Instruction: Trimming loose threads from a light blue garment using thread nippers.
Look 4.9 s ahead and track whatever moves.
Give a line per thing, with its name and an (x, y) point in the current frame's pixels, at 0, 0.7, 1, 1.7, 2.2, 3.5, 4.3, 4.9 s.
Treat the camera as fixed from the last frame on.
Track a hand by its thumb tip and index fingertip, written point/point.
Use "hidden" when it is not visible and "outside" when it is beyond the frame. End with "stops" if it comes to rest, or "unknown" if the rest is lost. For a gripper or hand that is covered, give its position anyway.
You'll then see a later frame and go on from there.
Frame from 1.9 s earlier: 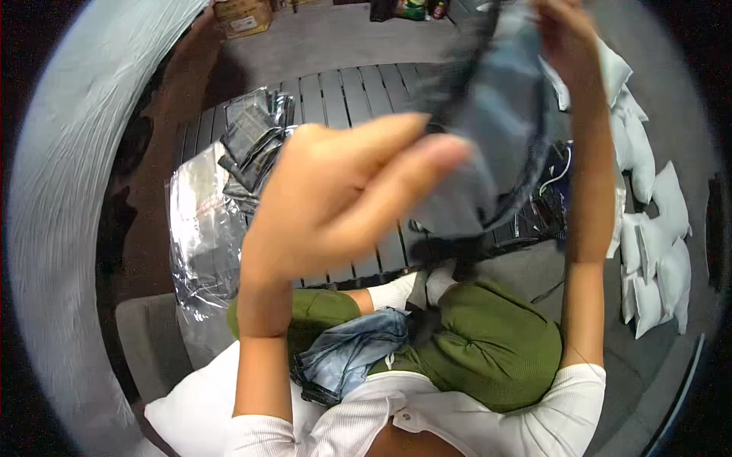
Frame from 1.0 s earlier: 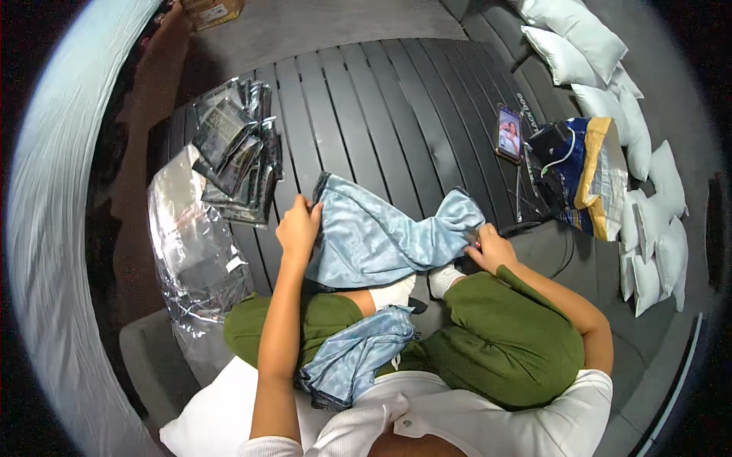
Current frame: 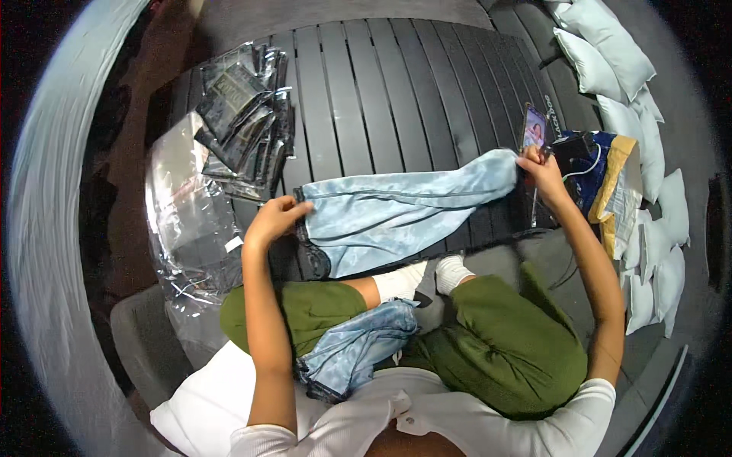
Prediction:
light blue garment with black trim: (403, 213) (400, 213) (396, 237) (394, 177) (395, 177) (397, 193) (426, 198) (445, 190)
red thread nippers: (542, 155) (522, 158) (512, 159) (498, 168) hidden (442, 204) (446, 186) (431, 225)
left hand: (310, 208)/(296, 215) (313, 212)/(294, 221) (295, 196)/(300, 196) (301, 160)/(312, 179) (306, 157)/(317, 177) (312, 159)/(311, 172) (388, 178)/(398, 158) (406, 211)/(401, 157)
right hand: (520, 161)/(536, 164) (489, 158)/(506, 159) (503, 139)/(516, 141) (489, 176)/(499, 174) (483, 160)/(500, 167) (442, 218)/(444, 203) (433, 202)/(440, 181) (423, 239)/(437, 230)

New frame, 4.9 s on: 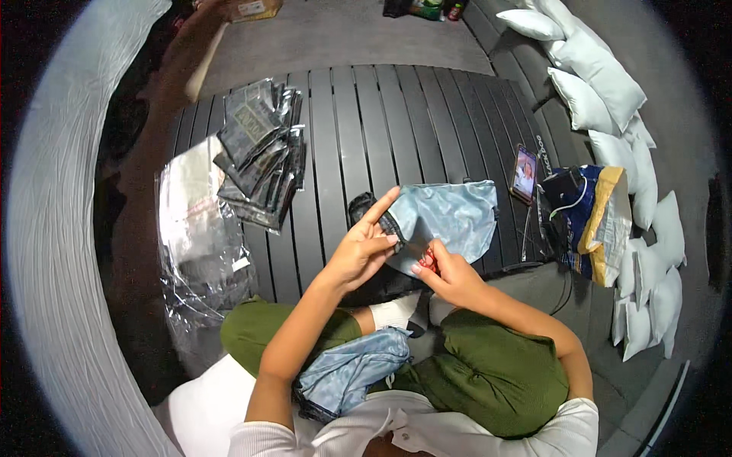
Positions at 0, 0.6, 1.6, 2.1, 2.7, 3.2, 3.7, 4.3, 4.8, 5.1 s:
red thread nippers: (423, 256) (423, 238) (421, 242) stops
left hand: (399, 241)/(398, 195) (408, 251)/(389, 188) (387, 220)/(387, 203) (393, 235)/(397, 214) (396, 239)/(397, 202) (400, 242)/(402, 201) stops
right hand: (415, 269)/(429, 261) (415, 258)/(431, 246) stops

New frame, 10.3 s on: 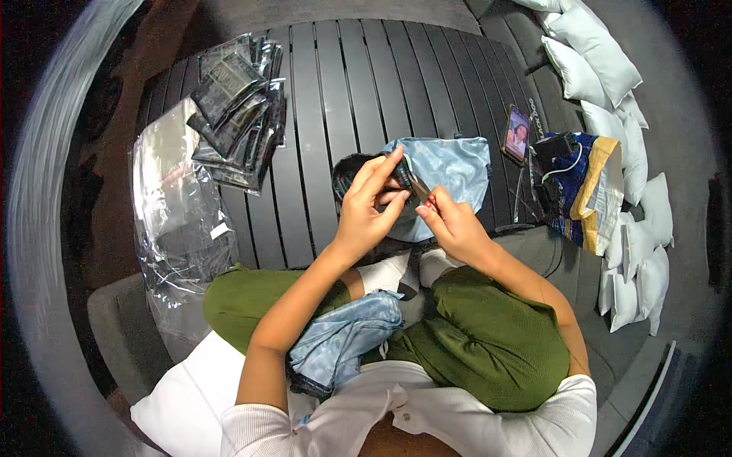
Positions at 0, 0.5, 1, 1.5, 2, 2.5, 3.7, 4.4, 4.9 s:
light blue garment with black trim: (422, 181) (422, 180) (421, 181) (420, 181) (421, 181) (422, 181) (417, 182) (385, 161) (388, 161)
red thread nippers: (424, 194) (424, 194) (426, 195) (425, 196) (425, 195) (427, 196) (429, 198) (433, 189) (443, 187)
left hand: (403, 195)/(400, 149) (401, 193)/(397, 146) (402, 194)/(400, 148) (403, 195)/(400, 149) (403, 194)/(400, 148) (405, 197)/(404, 151) (397, 191)/(390, 156) (405, 196)/(399, 162) (413, 201)/(410, 172)
right hand: (421, 210)/(431, 207) (422, 211)/(433, 211) (421, 212)/(433, 212) (421, 214)/(433, 212) (422, 214)/(434, 211) (422, 213)/(433, 212) (418, 212)/(424, 193) (425, 202)/(427, 197) (437, 195)/(434, 189)

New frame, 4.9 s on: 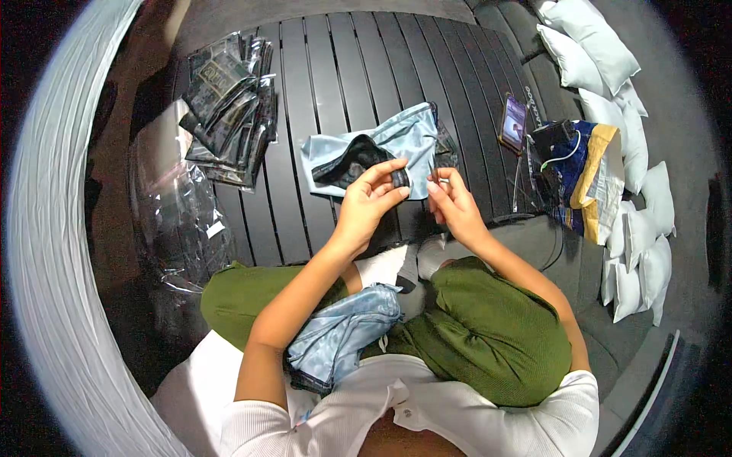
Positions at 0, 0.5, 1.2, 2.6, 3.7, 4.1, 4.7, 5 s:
red thread nippers: (438, 178) (434, 181) (433, 184) (424, 191) stops
left hand: (407, 193)/(404, 163) (408, 199)/(411, 170) (406, 203)/(412, 182) (408, 202)/(405, 162) stops
right hand: (432, 186)/(430, 181) (428, 190)/(426, 184) (428, 192)/(426, 185) (412, 203)/(429, 199) (416, 200)/(428, 199) stops

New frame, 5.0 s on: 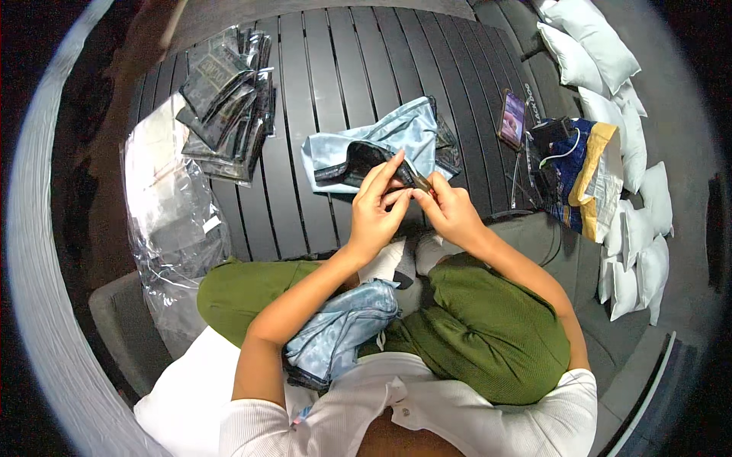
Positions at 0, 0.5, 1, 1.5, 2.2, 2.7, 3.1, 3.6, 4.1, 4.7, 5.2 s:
left hand: (408, 194)/(401, 153) (408, 194)/(402, 155) (408, 194)/(403, 154) (407, 193)/(402, 154) (407, 194)/(403, 153) (407, 181)/(409, 162) (398, 176)/(406, 165) (392, 170)/(395, 153) (397, 183)/(400, 153) (399, 177)/(399, 142) (392, 171)/(382, 130)
right hand: (418, 194)/(429, 194) (419, 193)/(431, 194) (418, 195)/(430, 194) (419, 195)/(430, 194) (419, 196)/(431, 195) (419, 198)/(434, 196) (415, 204)/(428, 199) (411, 210)/(427, 203) (419, 203)/(431, 194) (425, 194)/(430, 179) (423, 196)/(429, 179)

